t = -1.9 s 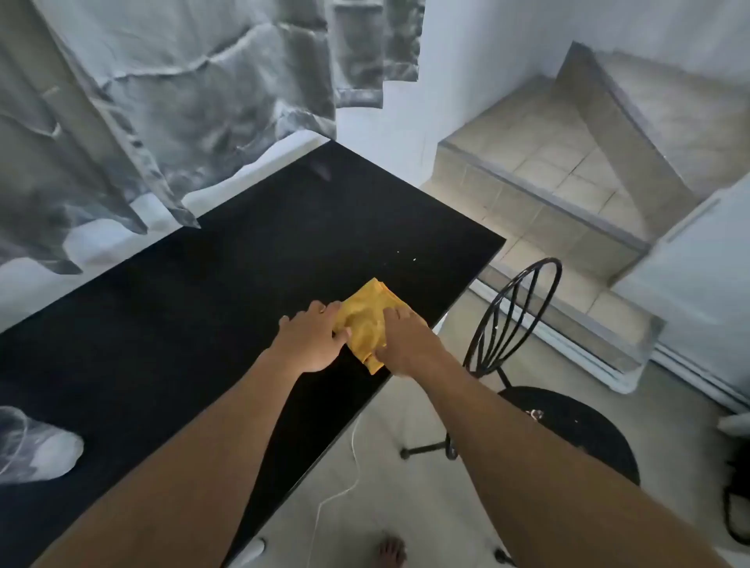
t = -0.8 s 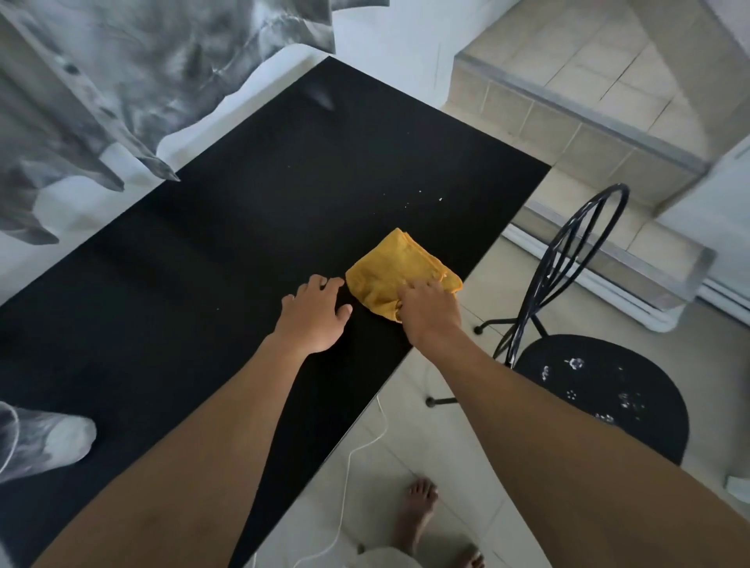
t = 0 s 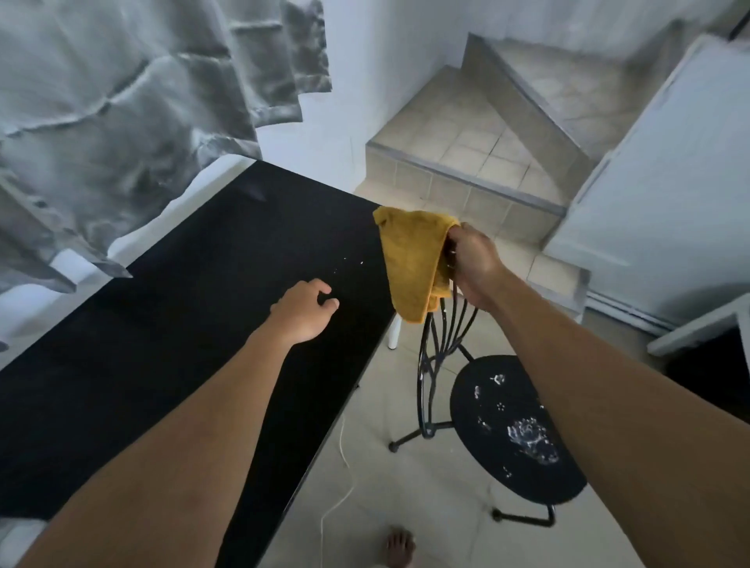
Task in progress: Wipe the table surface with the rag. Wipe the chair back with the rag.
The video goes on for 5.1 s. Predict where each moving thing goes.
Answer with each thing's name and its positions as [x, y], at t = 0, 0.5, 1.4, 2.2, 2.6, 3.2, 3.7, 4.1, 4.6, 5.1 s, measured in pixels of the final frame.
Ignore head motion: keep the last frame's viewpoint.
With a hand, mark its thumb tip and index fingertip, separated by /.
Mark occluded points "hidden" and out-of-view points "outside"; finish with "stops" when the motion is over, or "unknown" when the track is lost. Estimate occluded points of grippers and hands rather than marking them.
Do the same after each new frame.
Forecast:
yellow rag: [415, 258] [581, 291] [553, 322] [540, 329] [532, 334] [516, 334] [511, 379] [523, 392] [496, 356] [452, 334]
left hand: [335, 300]/[330, 289] [430, 292]/[422, 288] [440, 285]/[438, 305] [440, 286]/[439, 307] [442, 283]/[439, 301] [439, 284]/[432, 300] [424, 303]/[437, 325] [416, 337]/[429, 358] [422, 360]/[418, 372] [425, 368]/[414, 381]
right hand: [446, 230]/[430, 231] [644, 282]/[609, 267] [595, 291]/[560, 302] [570, 340]/[553, 315] [566, 349]/[543, 321] [535, 328]/[525, 314] [535, 362]/[532, 359] [550, 373]/[547, 383] [527, 342]/[515, 340] [462, 324]/[446, 320]

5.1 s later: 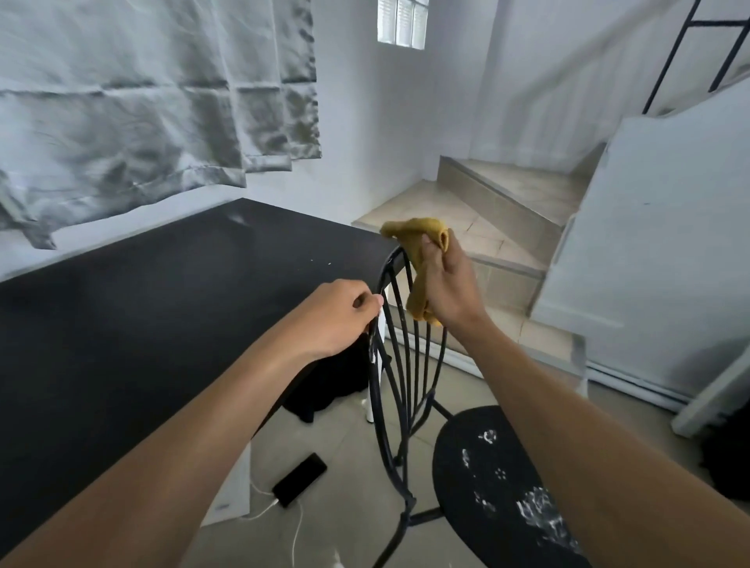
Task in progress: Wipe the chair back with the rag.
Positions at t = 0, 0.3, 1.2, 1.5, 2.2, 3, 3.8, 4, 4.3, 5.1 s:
yellow rag: [416, 252] [392, 258] [404, 252] [402, 256] [436, 279] [429, 370] [436, 284] [432, 265] [419, 250] [428, 361]
left hand: [384, 292]/[370, 319] [383, 295]/[365, 319] [391, 294]/[370, 314] [393, 275]/[380, 286] [391, 274]/[380, 288] [389, 275]/[373, 289] [393, 277]/[377, 289] [394, 276]/[379, 288] [394, 277]/[379, 290] [391, 277]/[374, 291]
right hand: [426, 236]/[407, 232] [379, 258]/[366, 272] [404, 235]/[392, 259] [398, 242]/[385, 255] [453, 253]/[439, 259] [437, 368]/[437, 369] [445, 275]/[440, 272] [441, 253]/[434, 248] [428, 242]/[418, 227] [431, 374]/[431, 377]

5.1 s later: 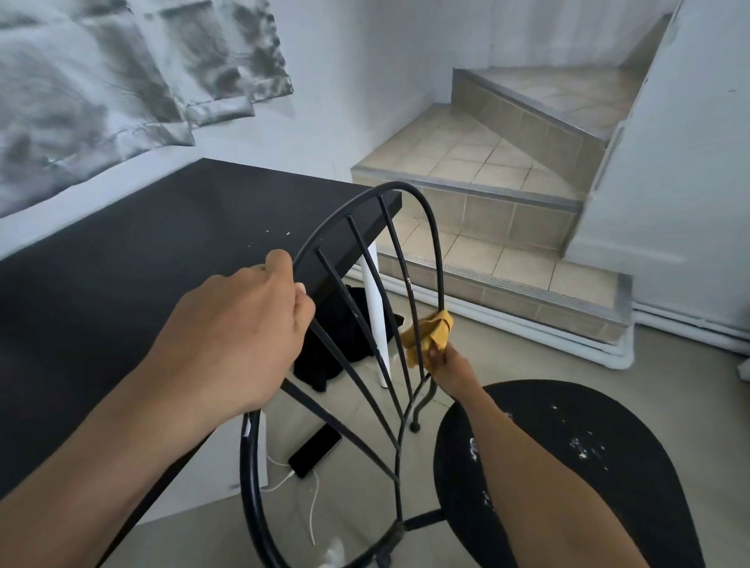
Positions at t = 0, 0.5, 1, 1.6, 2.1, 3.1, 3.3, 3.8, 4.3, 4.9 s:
yellow rag: [427, 337] [438, 196] [367, 211] [380, 226] [394, 266] [418, 377] [414, 361] [395, 264] [395, 265] [419, 374]
right hand: [430, 353]/[431, 355] [445, 207]/[438, 200] [400, 208]/[375, 182] [379, 214]/[377, 219] [396, 264]/[400, 279] [422, 381]/[420, 384] [420, 361]/[415, 369] [407, 263]/[398, 275] [403, 264]/[401, 279] [419, 380]/[416, 378]

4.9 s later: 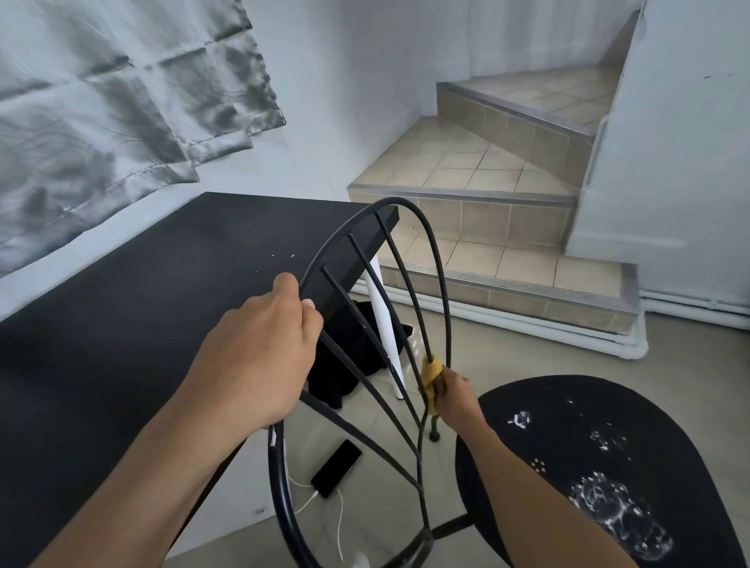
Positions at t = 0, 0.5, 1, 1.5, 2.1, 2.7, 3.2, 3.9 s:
yellow rag: [431, 381] [450, 374] [417, 380] [389, 311] [352, 250] [419, 394] [412, 372] [346, 274]
right hand: [432, 386]/[429, 384] [459, 381]/[447, 381] [421, 381]/[413, 388] [396, 320]/[381, 311] [355, 241]/[350, 253] [422, 396]/[419, 402] [414, 380]/[413, 388] [352, 246]/[344, 264]

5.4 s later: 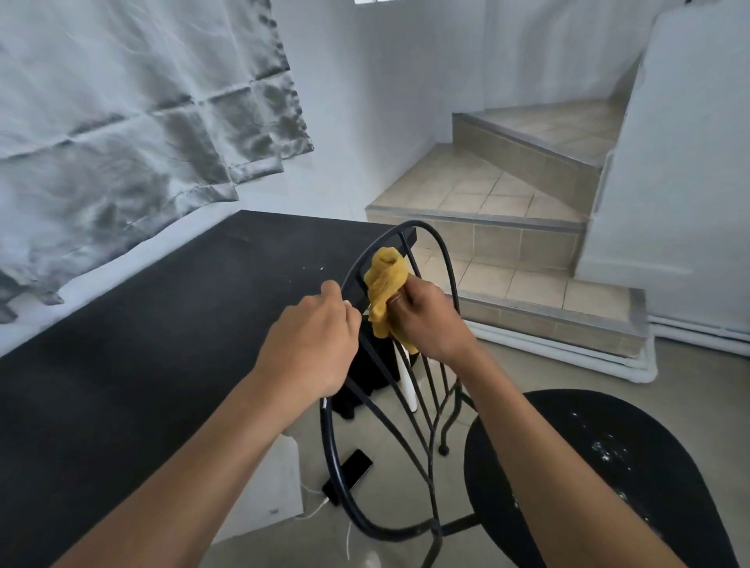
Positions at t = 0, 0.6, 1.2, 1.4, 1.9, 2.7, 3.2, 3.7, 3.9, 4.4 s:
yellow rag: [387, 290] [391, 334] [426, 422] [421, 408] [366, 290] [455, 259] [418, 222] [386, 239] [372, 268] [349, 310]
left hand: [343, 294]/[333, 314] [339, 297]/[332, 315] [339, 295]/[331, 316] [341, 295]/[332, 315] [344, 294]/[336, 315] [342, 293]/[335, 319] [342, 296]/[333, 315] [325, 280]/[334, 308] [297, 282]/[312, 265] [252, 327]/[310, 323]
right hand: [390, 289]/[380, 300] [394, 335]/[390, 350] [425, 436]/[423, 432] [418, 413]/[418, 420] [367, 285]/[364, 299] [474, 239]/[460, 243] [417, 230]/[401, 239] [382, 252]/[372, 264] [364, 280]/[352, 292] [350, 329]/[334, 315]

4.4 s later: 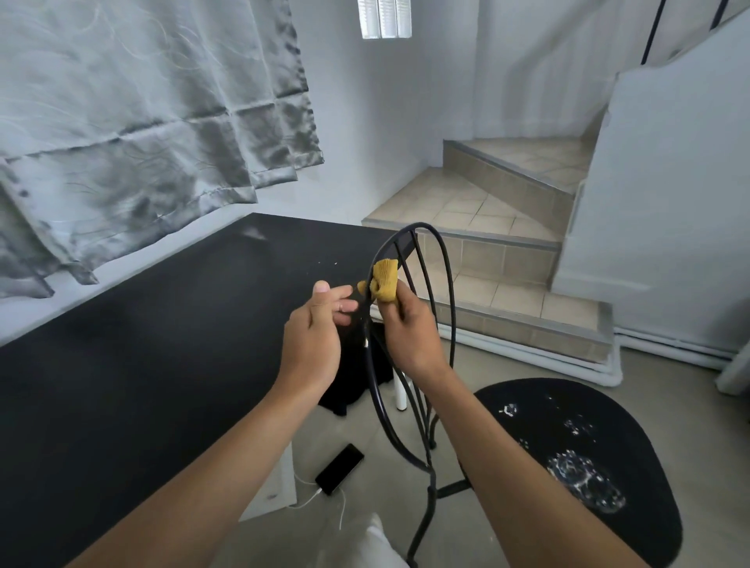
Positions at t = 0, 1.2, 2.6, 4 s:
yellow rag: [382, 281] [341, 371] [431, 239] [383, 241]
left hand: [315, 285]/[354, 288] [292, 345]/[335, 349] [389, 289]/[362, 251] [395, 282]/[366, 254]
right hand: [383, 296]/[369, 285] [336, 396]/[337, 352] [425, 211]/[420, 232] [387, 225]/[398, 243]

